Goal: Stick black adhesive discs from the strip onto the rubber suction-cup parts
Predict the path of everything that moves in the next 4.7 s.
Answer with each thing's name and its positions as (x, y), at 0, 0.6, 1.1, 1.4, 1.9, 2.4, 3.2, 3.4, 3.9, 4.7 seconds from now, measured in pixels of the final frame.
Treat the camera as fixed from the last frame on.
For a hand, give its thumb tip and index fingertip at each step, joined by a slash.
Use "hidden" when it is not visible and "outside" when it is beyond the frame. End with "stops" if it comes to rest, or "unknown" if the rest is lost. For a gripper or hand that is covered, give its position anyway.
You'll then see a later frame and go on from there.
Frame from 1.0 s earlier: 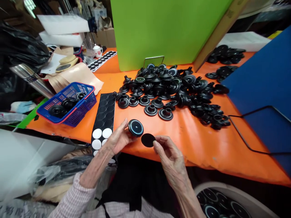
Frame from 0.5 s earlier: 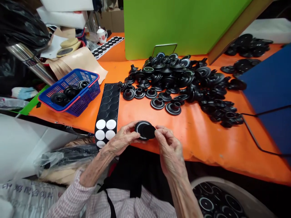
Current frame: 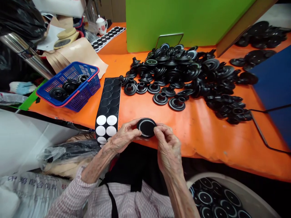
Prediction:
black rubber suction cup: (146, 128) (146, 127) (143, 128) (142, 128) (86, 80) (68, 90) stops
black adhesive disc: (147, 128) (147, 127) (144, 128) (142, 128) (86, 79) (68, 90) stops
black adhesive disc: hidden hidden hidden hidden hidden (111, 114) (115, 117) (132, 116) (154, 127) (145, 127)
black rubber suction cup: (130, 89) (130, 89) (130, 89) (130, 89) (130, 89) (130, 89) (130, 89) (130, 89) (136, 99) (143, 127)
left hand: (145, 133)/(150, 120) (146, 131)/(151, 121) (145, 127)/(147, 121) (142, 127)/(145, 121) (73, 76)/(75, 75) unknown
right hand: (156, 127)/(154, 130) (154, 128)/(153, 130) (150, 128)/(150, 130) (147, 127)/(151, 126) (84, 75)/(89, 79) (109, 118)/(106, 112) (120, 121)/(117, 119) (137, 115)/(136, 118) (161, 126)/(158, 129) (154, 126)/(152, 130)

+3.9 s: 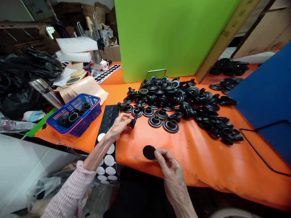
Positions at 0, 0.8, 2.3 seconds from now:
black adhesive disc: (150, 152) (141, 152) (136, 153)
black rubber suction cup: (133, 123) (141, 151) (138, 152)
left hand: (131, 120)/(131, 118) (139, 156)/(143, 143) (135, 152)/(137, 146)
right hand: (155, 151)/(155, 153) (149, 151)/(149, 155) (141, 152)/(145, 152)

